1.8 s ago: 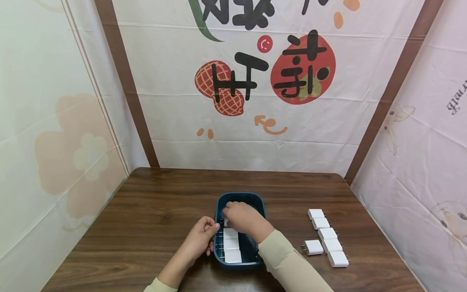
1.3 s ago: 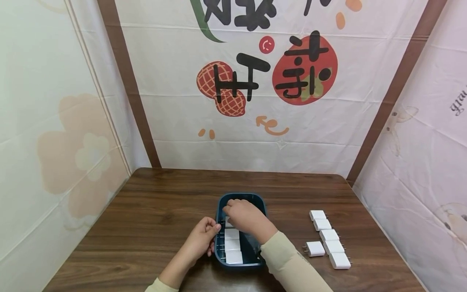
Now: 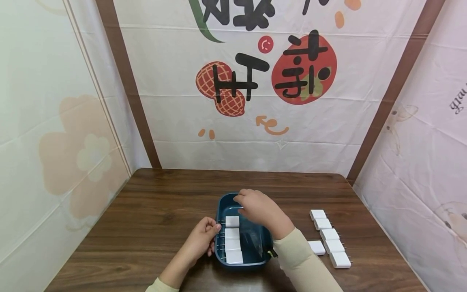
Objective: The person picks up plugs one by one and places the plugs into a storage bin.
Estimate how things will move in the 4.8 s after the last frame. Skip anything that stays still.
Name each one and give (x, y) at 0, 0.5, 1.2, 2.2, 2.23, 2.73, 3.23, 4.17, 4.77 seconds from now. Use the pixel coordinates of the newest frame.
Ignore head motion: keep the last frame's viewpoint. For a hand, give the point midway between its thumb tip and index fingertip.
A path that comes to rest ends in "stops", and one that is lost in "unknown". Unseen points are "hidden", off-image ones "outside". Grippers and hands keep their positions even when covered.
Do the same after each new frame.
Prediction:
right hand: (226, 206) (234, 208) (245, 214) (262, 224) (263, 224) (274, 227) (282, 233) (298, 241) (302, 243)

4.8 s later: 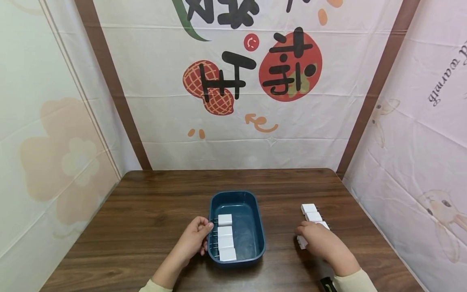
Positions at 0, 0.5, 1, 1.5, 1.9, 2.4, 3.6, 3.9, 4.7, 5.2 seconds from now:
white plug: (304, 241) (305, 241) (304, 238) (299, 234) (295, 229) (288, 222) (269, 211) (265, 210) (254, 206) (249, 204)
right hand: (293, 238) (295, 239) (295, 239) (290, 234) (286, 229) (277, 222) (257, 212) (252, 211) (242, 207) (236, 205)

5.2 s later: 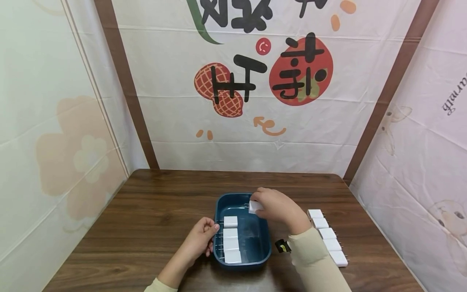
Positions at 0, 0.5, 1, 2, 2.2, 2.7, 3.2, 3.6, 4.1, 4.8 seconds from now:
white plug: (256, 207) (252, 206) (247, 205) (240, 205) (238, 205) (235, 206) (232, 206) stops
right hand: (244, 207) (239, 206) (235, 205) (228, 205) (226, 205) (223, 206) (220, 206) stops

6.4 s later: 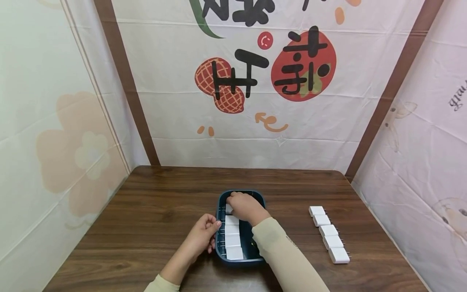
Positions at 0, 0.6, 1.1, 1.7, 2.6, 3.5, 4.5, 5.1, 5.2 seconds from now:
right hand: (220, 209) (220, 209) (220, 209) (218, 206) (219, 199) (224, 197) (240, 195) (259, 192) (262, 191)

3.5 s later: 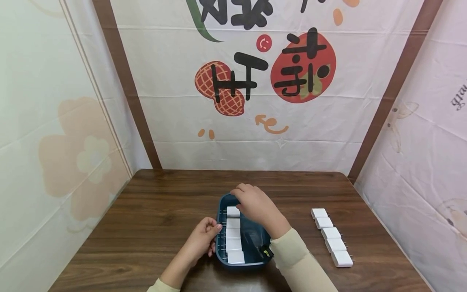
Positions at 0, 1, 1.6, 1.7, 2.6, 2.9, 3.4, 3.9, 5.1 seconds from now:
right hand: (224, 199) (240, 197) (260, 194) (263, 194) (284, 196) (292, 197) (301, 204) (307, 211) (306, 211)

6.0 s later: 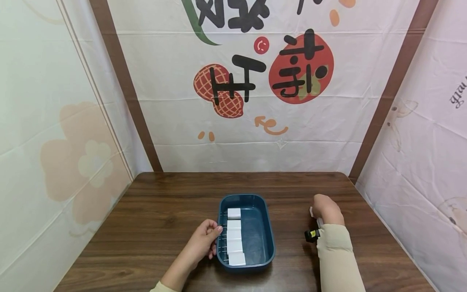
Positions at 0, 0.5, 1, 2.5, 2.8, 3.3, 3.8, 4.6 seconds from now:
white plug: (314, 212) (313, 209) (309, 203) (284, 195) (280, 195) (272, 199) (264, 204) (256, 212)
right hand: (304, 210) (303, 209) (296, 201) (271, 194) (266, 195) (258, 200) (251, 204) (241, 211)

